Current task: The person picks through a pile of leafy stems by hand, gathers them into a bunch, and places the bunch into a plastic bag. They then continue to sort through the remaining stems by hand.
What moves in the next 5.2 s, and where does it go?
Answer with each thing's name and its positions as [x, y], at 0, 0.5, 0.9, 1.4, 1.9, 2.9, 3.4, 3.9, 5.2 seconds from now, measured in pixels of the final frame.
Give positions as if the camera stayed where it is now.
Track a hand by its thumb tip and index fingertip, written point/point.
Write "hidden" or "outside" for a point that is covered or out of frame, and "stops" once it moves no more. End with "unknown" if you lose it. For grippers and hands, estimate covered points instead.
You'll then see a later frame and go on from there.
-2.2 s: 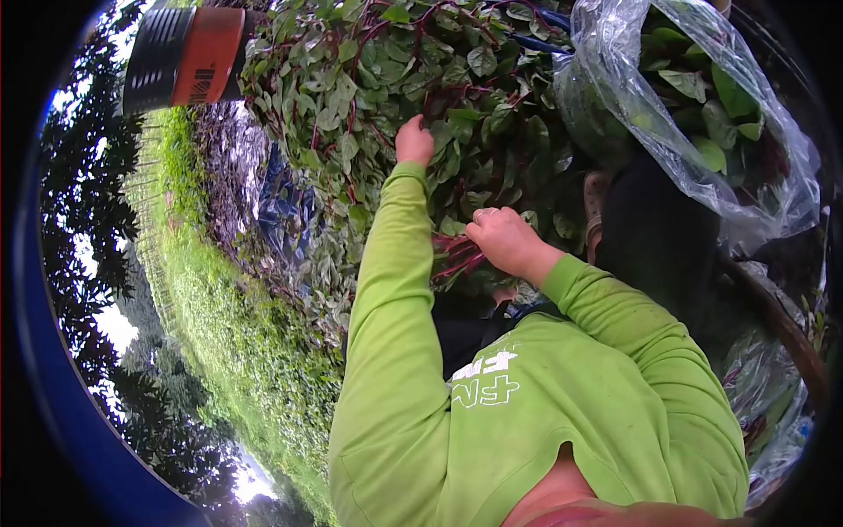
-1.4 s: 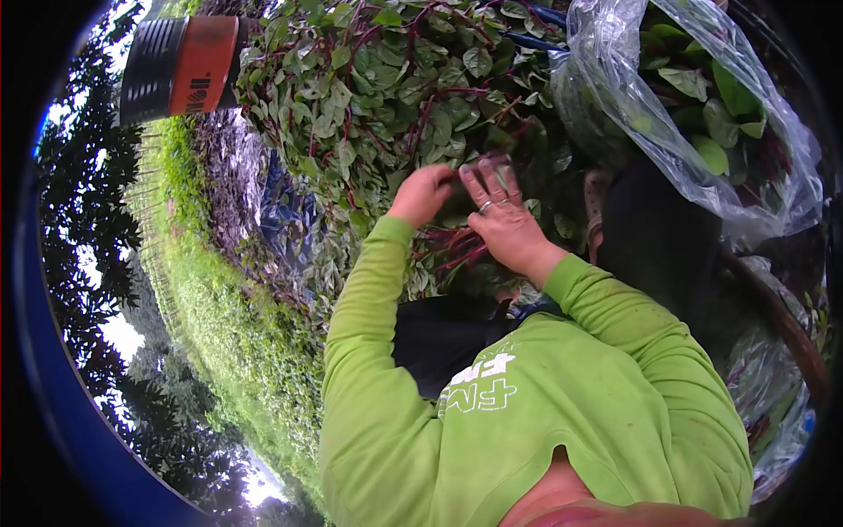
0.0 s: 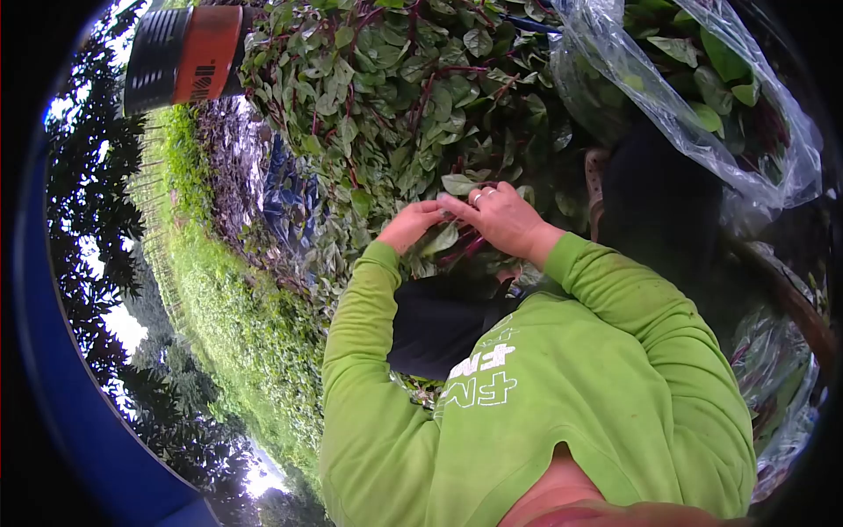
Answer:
bunch of leafy red stems: [464, 237] [460, 216] [459, 210] [473, 213] [464, 222] [461, 222] [453, 228] [462, 234] [453, 234]
left hand: [443, 212]/[453, 211] [424, 117]/[420, 110] [452, 142]/[451, 137] [448, 81]/[449, 67] [447, 197]/[450, 185] [431, 118]/[426, 102] [436, 179]/[446, 165] [482, 158]/[487, 166] [451, 157]/[469, 162]
right hand: [478, 217]/[455, 203] [482, 203]/[482, 200] [475, 189]/[475, 186] [485, 198]/[481, 190] [473, 201]/[472, 193] [477, 219]/[473, 213] [473, 213]/[469, 206] [475, 217]/[467, 213] [471, 223]/[468, 216]

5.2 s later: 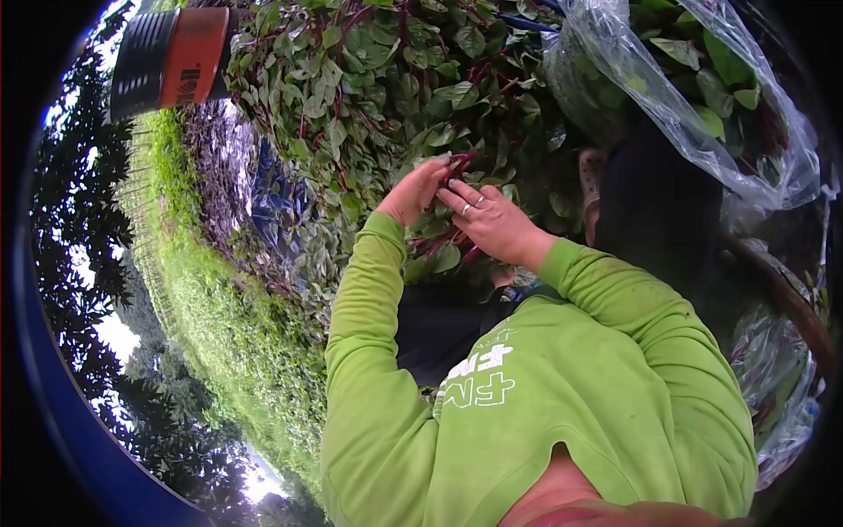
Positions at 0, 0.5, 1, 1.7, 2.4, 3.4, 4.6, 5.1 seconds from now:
left hand: [444, 160]/[463, 164] [464, 172]/[469, 180] [393, 175]/[401, 164] [439, 112]/[432, 97] [417, 191]/[422, 191] [414, 174]/[423, 157] [454, 178]/[452, 176] [421, 131]/[427, 121]

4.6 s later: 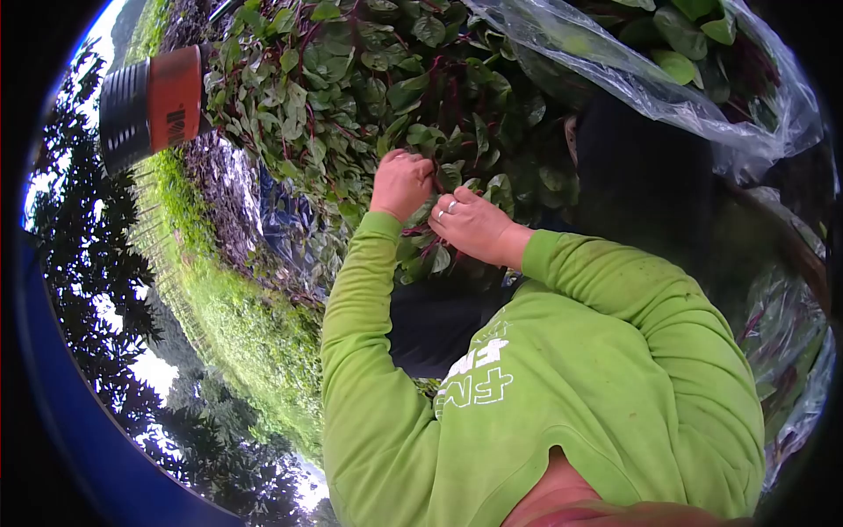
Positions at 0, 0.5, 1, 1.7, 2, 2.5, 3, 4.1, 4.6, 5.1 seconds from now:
bunch of leafy red stems: [432, 240] [435, 233] [433, 224] [433, 234] [434, 235] [435, 237] [441, 238] [434, 246] [443, 253] [464, 236]
left hand: [430, 174]/[428, 173] [393, 133]/[397, 121] [357, 108]/[356, 95] [407, 158]/[410, 136] [396, 151]/[402, 148] [417, 157]/[408, 162] [421, 159]/[416, 163] [393, 158]/[396, 144] [431, 205]/[445, 201] [435, 95]/[425, 88]
right hand: [451, 230]/[444, 222] [455, 224]/[447, 214] [457, 219]/[453, 213] [457, 223]/[454, 216] [456, 225]/[452, 218] [459, 225]/[454, 217] [459, 225]/[455, 217] [453, 233]/[448, 226] [455, 233]/[434, 215] [465, 223]/[464, 217]

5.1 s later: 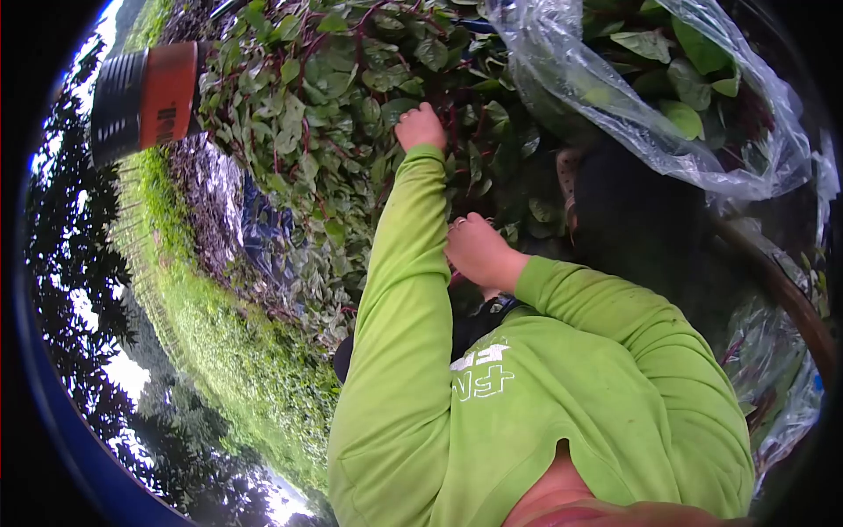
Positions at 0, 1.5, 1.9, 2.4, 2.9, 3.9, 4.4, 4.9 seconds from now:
bunch of leafy red stems: [456, 266] [428, 265] [435, 272] [431, 261] [436, 262] [433, 265] stops
left hand: [433, 120]/[423, 113] [361, 180]/[360, 169] [426, 209]/[434, 215] [425, 163]/[423, 161] [419, 74]/[422, 64] [409, 238]/[420, 231] [358, 172]/[362, 162] [310, 227]/[316, 219]
right hand: [458, 253]/[456, 247] [453, 258]/[441, 242] [450, 263]/[436, 247] [457, 258]/[447, 245] [453, 251]/[442, 242] [468, 267]/[446, 247] stops

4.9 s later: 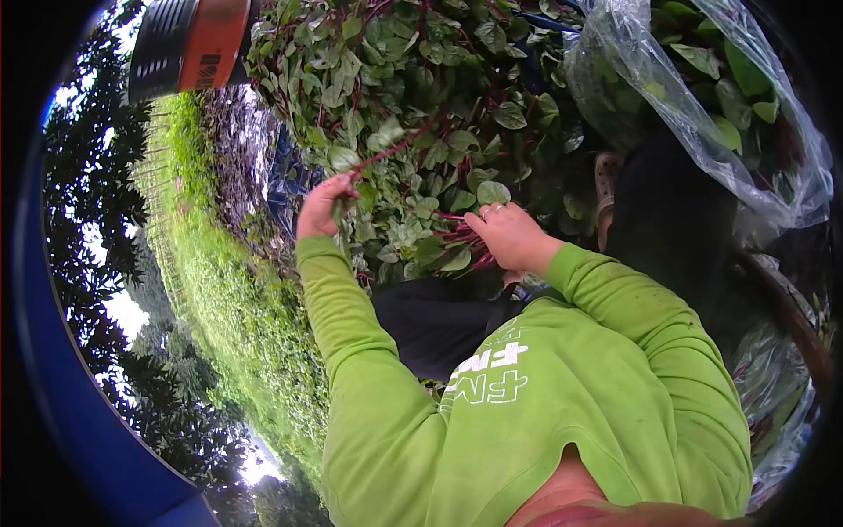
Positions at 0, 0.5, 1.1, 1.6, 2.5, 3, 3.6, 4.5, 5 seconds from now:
bunch of leafy red stems: [458, 237] [460, 238] [460, 240] [342, 81] outside [681, 52] [715, 92] [639, 38] [706, 68]
clear plastic bag: [698, 100] [698, 100] [698, 100] [698, 100] [676, 90] [681, 96] [686, 97] [641, 57] [681, 80]
left hand: [347, 180]/[354, 174] [424, 162]/[418, 142] [368, 177]/[360, 156] [356, 227]/[353, 217] outside outside outside [732, 196]/[762, 152] outside
right hand: [496, 242]/[477, 221] [490, 235]/[473, 218] [492, 244]/[479, 227] [495, 169]/[504, 8] unknown

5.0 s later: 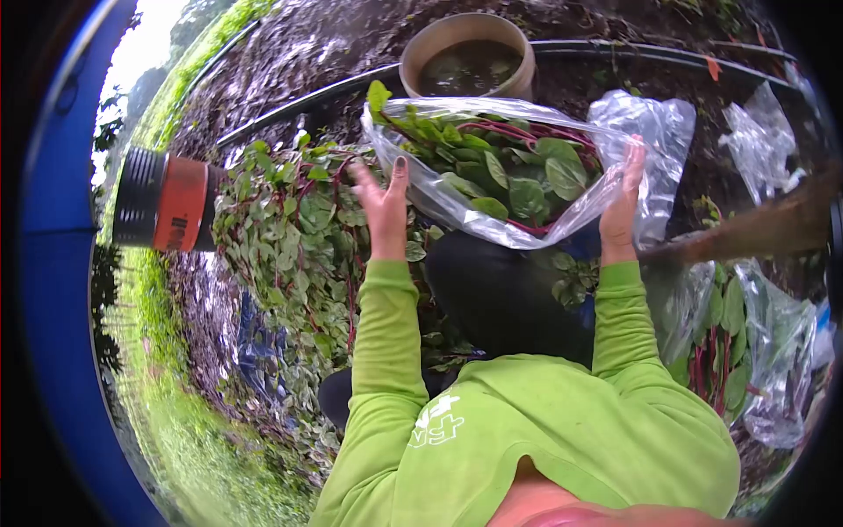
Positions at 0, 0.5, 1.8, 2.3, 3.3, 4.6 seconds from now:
clear plastic bag: [498, 169] [517, 149] [531, 170] stops
single red stem: hidden hidden hidden [326, 358] [398, 326] hidden
left hand: [394, 163]/[361, 155] [383, 119]/[386, 104] [384, 332]/[383, 337] [314, 353]/[314, 345] [396, 329]/[402, 317] [396, 291]/[378, 268]
right hand: [623, 159]/[640, 138] [660, 108]/[652, 123] [451, 323]/[450, 321] [467, 373]/[472, 364] [405, 333]/[400, 329] [407, 311]/[405, 308]

